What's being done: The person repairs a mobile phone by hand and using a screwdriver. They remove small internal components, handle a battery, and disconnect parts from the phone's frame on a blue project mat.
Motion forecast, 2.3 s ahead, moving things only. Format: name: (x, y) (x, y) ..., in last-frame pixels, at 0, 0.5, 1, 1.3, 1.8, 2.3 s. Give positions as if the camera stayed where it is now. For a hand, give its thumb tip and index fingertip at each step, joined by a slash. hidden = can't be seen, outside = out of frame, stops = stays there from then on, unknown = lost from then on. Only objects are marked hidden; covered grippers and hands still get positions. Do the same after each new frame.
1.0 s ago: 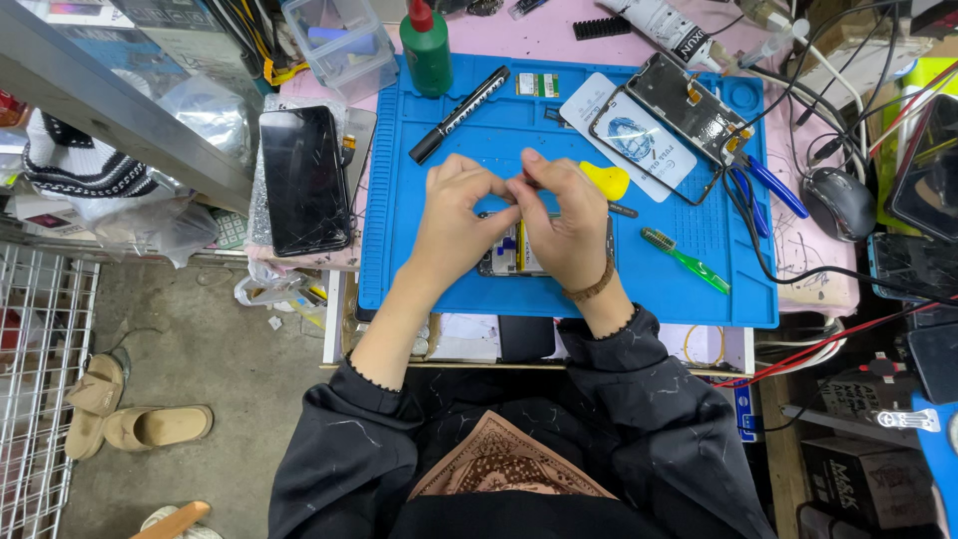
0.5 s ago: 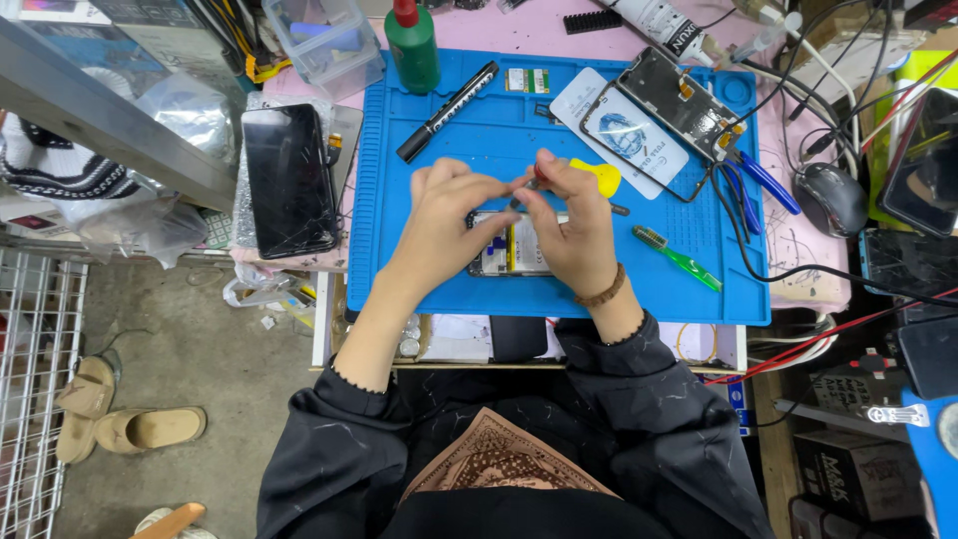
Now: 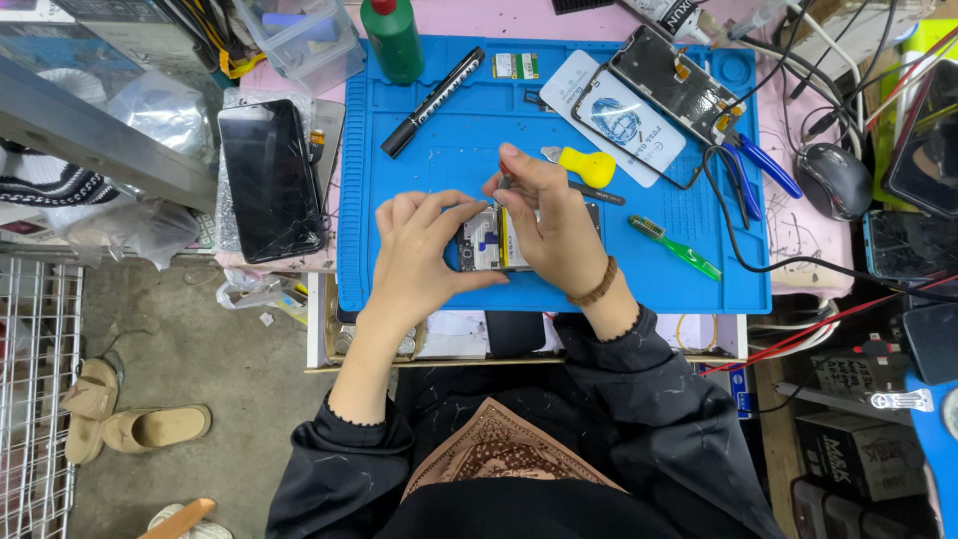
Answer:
small screwdriver with red cap: (503, 187) (504, 206) (554, 202) (565, 210) (555, 192) hidden
left hand: (499, 283)/(479, 210) (494, 281)/(481, 211) (499, 289)/(483, 209) (500, 293)/(485, 217) (478, 294)/(466, 208) (480, 225)/(455, 147)
right hand: (501, 201)/(507, 153) (499, 205)/(516, 186) (550, 202)/(591, 177) (579, 218)/(613, 212) (571, 204)/(570, 194) (518, 296)/(541, 203)

